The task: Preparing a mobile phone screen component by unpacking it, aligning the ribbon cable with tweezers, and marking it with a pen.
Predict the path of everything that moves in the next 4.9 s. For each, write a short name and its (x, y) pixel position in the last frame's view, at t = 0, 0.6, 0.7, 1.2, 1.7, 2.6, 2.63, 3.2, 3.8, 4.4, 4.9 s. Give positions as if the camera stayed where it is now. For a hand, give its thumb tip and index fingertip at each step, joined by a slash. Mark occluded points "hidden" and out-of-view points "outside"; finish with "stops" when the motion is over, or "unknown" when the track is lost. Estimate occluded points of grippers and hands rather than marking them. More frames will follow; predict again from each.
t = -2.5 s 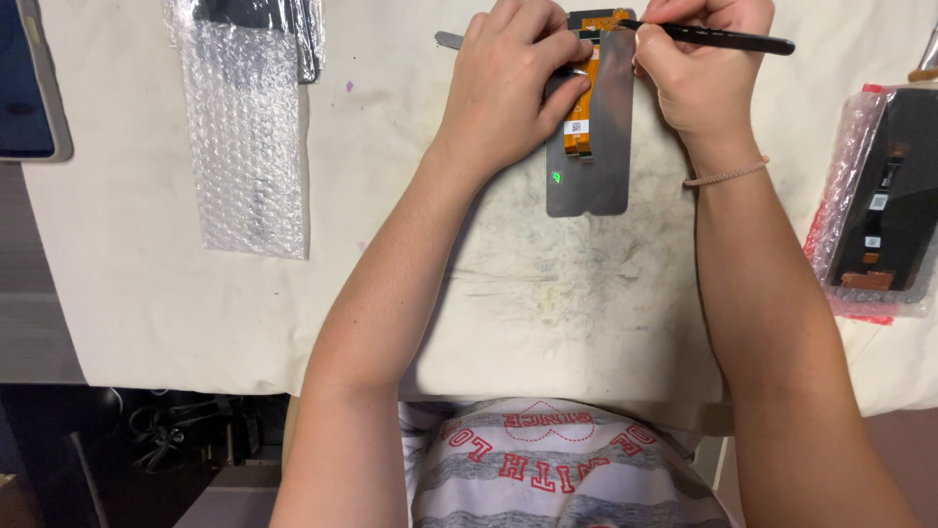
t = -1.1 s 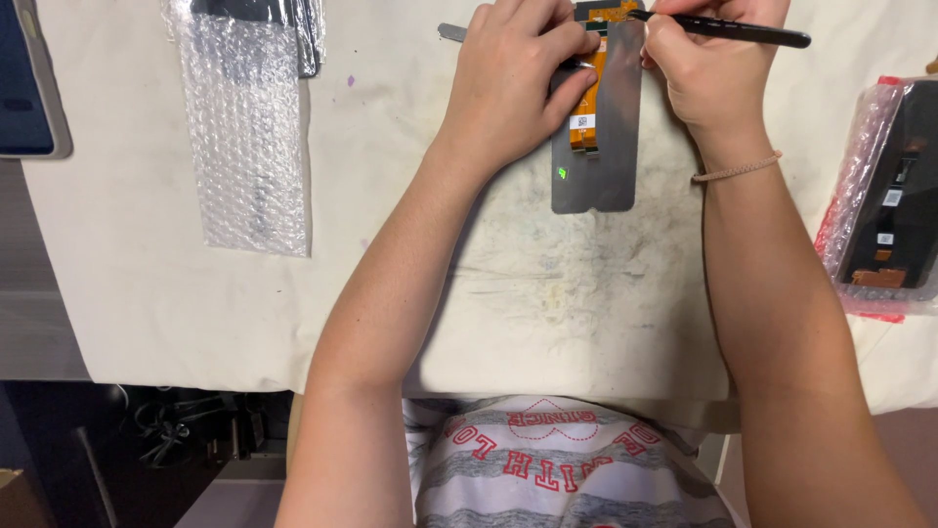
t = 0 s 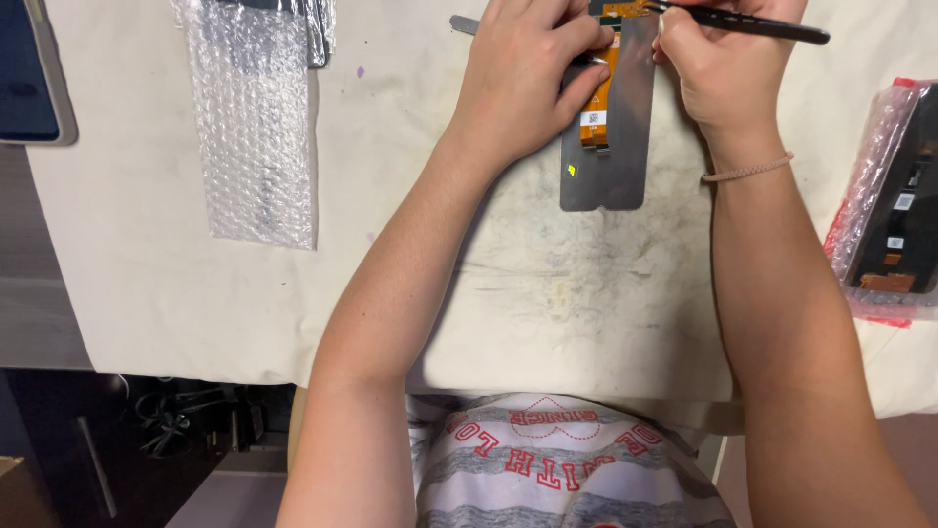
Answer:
right hand: (675, 9)/outside (677, 6)/outside (677, 6)/outside (686, 11)/outside (686, 14)/(698, 12) (683, 9)/(694, 8) (683, 10)/(693, 8) (677, 11)/(692, 6) (671, 5)/(692, 2) (672, 12)/(687, 10) (669, 7)/(676, 12)

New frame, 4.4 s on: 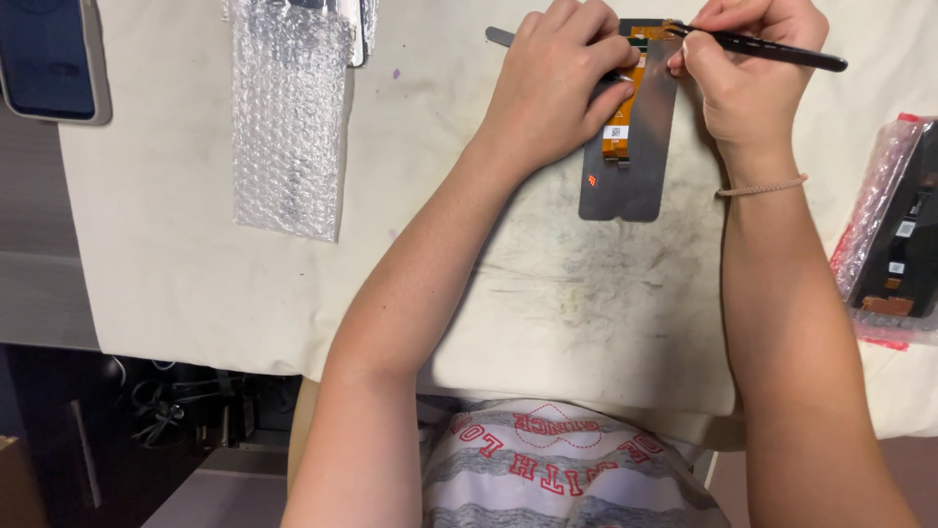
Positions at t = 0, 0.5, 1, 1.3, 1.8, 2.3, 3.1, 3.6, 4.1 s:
black curved-tip tweezers: (758, 47) (754, 48) (749, 49) (736, 51) (733, 50) (733, 58) (802, 28) (882, 50) (851, 59)
black straight tweezers: (555, 57) (560, 57) (561, 57) (561, 57) (560, 57) (557, 59) (558, 62) outside outside
left hand: (630, 82)/(621, 70) (629, 82)/(622, 71) (631, 83)/(626, 68) (631, 81)/(627, 65) (630, 83)/(623, 69) (630, 87)/(626, 63) (551, 80)/(567, 62) outside outside
right hand: (696, 37)/(711, 37) (693, 33)/(700, 38) (689, 33)/(704, 36) (680, 33)/(692, 35) (673, 32)/(679, 37) (680, 39)/(699, 35) outside (862, 47)/(923, 64) outside

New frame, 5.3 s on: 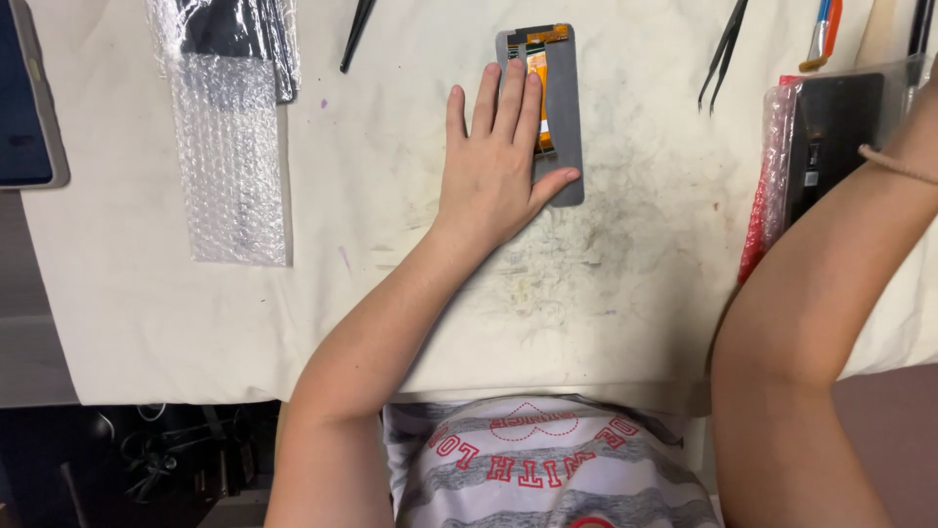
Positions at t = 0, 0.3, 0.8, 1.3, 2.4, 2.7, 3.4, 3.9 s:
pen-like brush with clear glitter handle: hidden (671, 37) (587, 48) (586, 46) (590, 38) (603, 35) (621, 18) (633, 12)
right hand: (936, 8)/outside (635, 13)/outside (547, 50)/(540, 49) (546, 44)/(534, 43) (553, 34)/(539, 31) (565, 33)/(548, 30) (584, 23)/(567, 24) (597, 21)/(582, 23)

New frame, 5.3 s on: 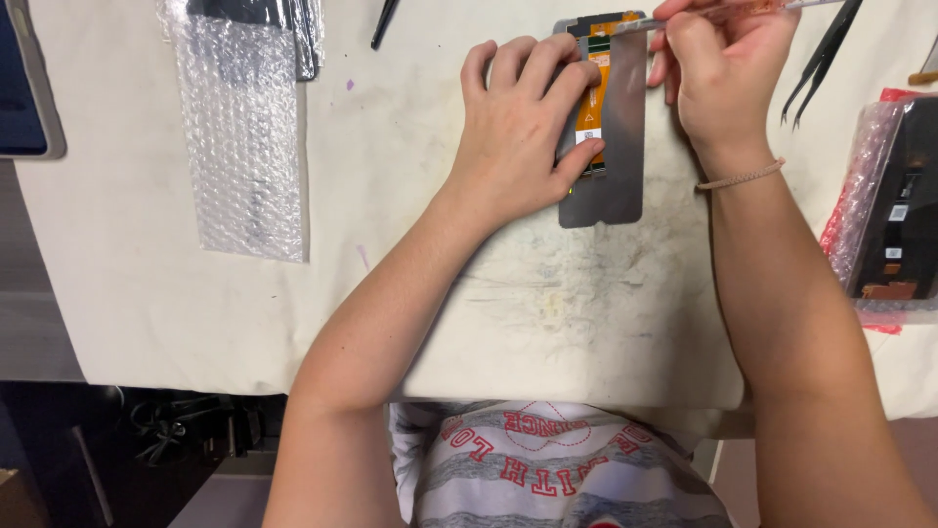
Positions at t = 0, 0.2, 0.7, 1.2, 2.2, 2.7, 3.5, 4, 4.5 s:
pen-like brush with clear glitter handle: (718, 12) (709, 15) (698, 21) (699, 22) (702, 31) (706, 25) (698, 39) (689, 44) (688, 46)
left hand: (599, 147)/(588, 82) (595, 155)/(588, 84) (599, 168)/(580, 34) (598, 166)/(571, 67) (604, 165)/(572, 67) (601, 164)/(575, 55) stops
right hand: (678, 23)/(659, 24) (669, 31)/(647, 31) (661, 36)/(637, 36) (656, 42)/(633, 40) (656, 44)/(633, 44) (669, 38)/(644, 40) (657, 53)/(631, 54) (654, 62)/(628, 60) (648, 65)/(623, 69)

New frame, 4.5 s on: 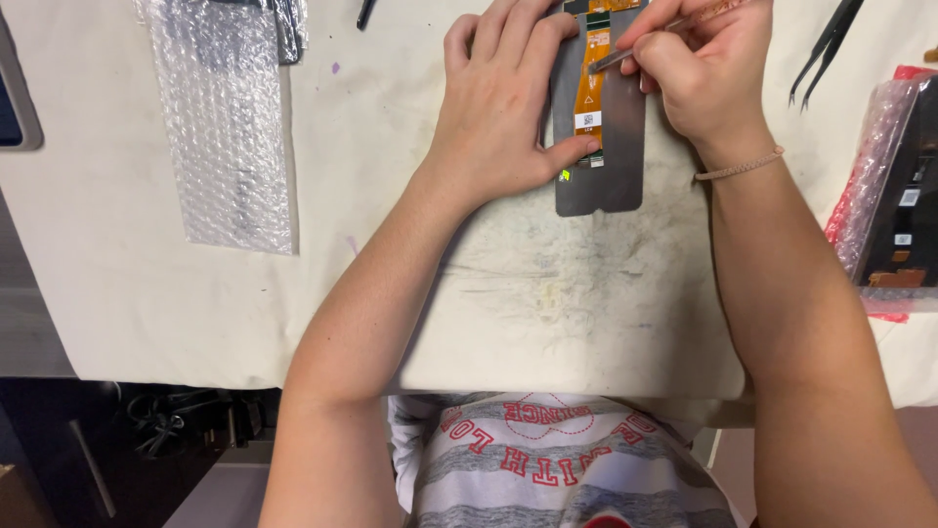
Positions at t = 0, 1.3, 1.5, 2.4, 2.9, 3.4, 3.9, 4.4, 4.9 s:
pen-like brush with clear glitter handle: (692, 22) (708, 33) (708, 72) (688, 91) (701, 84) (708, 82) (692, 97) (689, 109) (684, 111)
left hand: (600, 149)/(572, 36) (613, 141)/(577, 28) (603, 148)/(573, 34) (611, 179)/(573, 35) (604, 183)/(573, 36) (585, 147)/(578, 32) (586, 148)/(577, 36) (575, 152)/(575, 33) (582, 115)/(574, 41)
right hand: (650, 43)/(624, 48) (653, 63)/(629, 66) (652, 73)/(634, 76) (635, 99)/(612, 99) (647, 95)/(623, 101) (654, 96)/(629, 102) (642, 108)/(617, 112) (635, 119)/(609, 123) (637, 129)/(608, 138)

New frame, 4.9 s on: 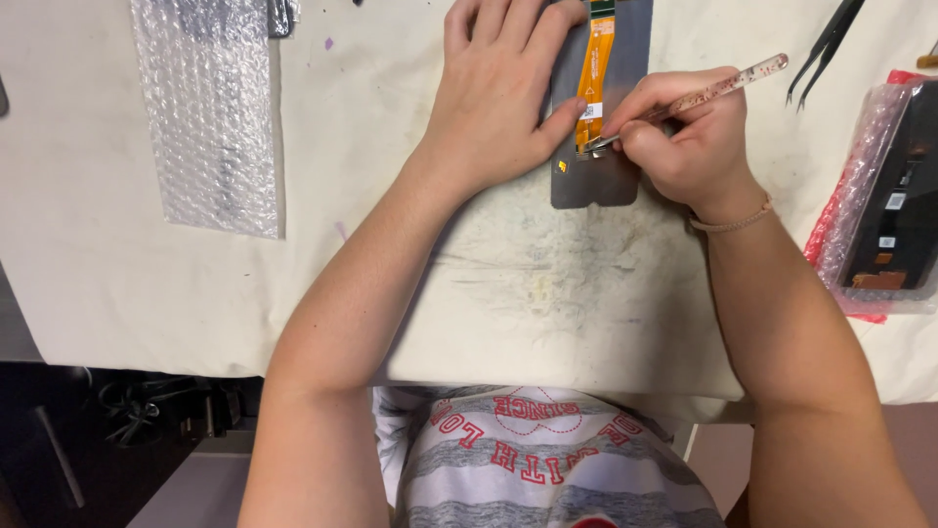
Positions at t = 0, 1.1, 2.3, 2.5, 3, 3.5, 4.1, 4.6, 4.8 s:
phone screen with orange ribbon cable: (599, 95) (601, 99) (601, 104) (601, 104) (600, 100) (601, 100) (608, 125) (606, 149) (609, 146)
pen-like brush with clear glitter handle: (684, 104) (680, 111) (709, 85) (713, 82) (697, 94) (696, 100) (758, 71) (726, 77) (723, 73)
left hand: (583, 104)/(578, 26) (583, 103)/(577, 14) (581, 103)/(571, 30) (581, 105)/(572, 31) (583, 102)/(579, 22) (583, 105)/(579, 22) (573, 74)/(566, 76) (541, 91)/(584, 28) (542, 95)/(552, 79)
right hand: (636, 121)/(608, 129) (630, 127)/(605, 140) (652, 110)/(624, 110) (656, 109)/(626, 107) (649, 120)/(618, 126) (650, 128)/(621, 138) (695, 61)/(674, 71) (691, 34)/(670, 8) (692, 36)/outside

